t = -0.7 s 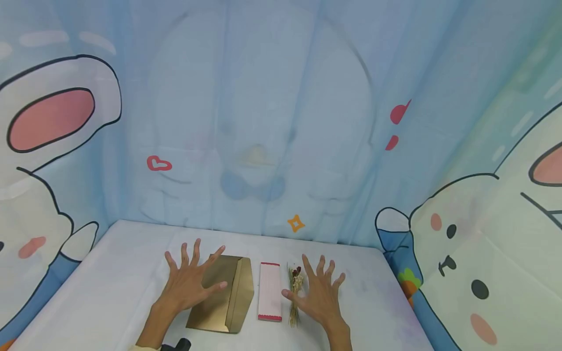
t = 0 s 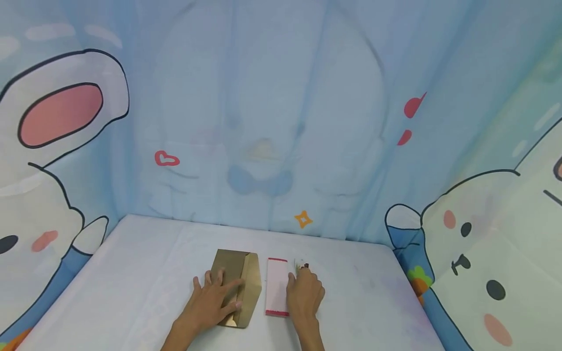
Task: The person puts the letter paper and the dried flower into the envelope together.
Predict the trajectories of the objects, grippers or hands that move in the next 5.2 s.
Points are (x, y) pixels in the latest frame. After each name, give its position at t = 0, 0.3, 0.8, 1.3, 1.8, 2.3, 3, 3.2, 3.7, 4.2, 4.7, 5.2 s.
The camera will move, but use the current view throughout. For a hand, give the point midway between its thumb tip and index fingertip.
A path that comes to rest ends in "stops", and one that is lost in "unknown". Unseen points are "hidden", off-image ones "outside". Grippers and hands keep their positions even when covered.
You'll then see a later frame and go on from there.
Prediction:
pink letter paper with red edges: (277, 287) (277, 287) (274, 285) (265, 279) (253, 287) (250, 287) (245, 287) (244, 286) (242, 287) hidden hidden hidden
right hand: (308, 274) (300, 278) (302, 280) (293, 275) (282, 283) (279, 281) (270, 280) (267, 279) (263, 279) stops

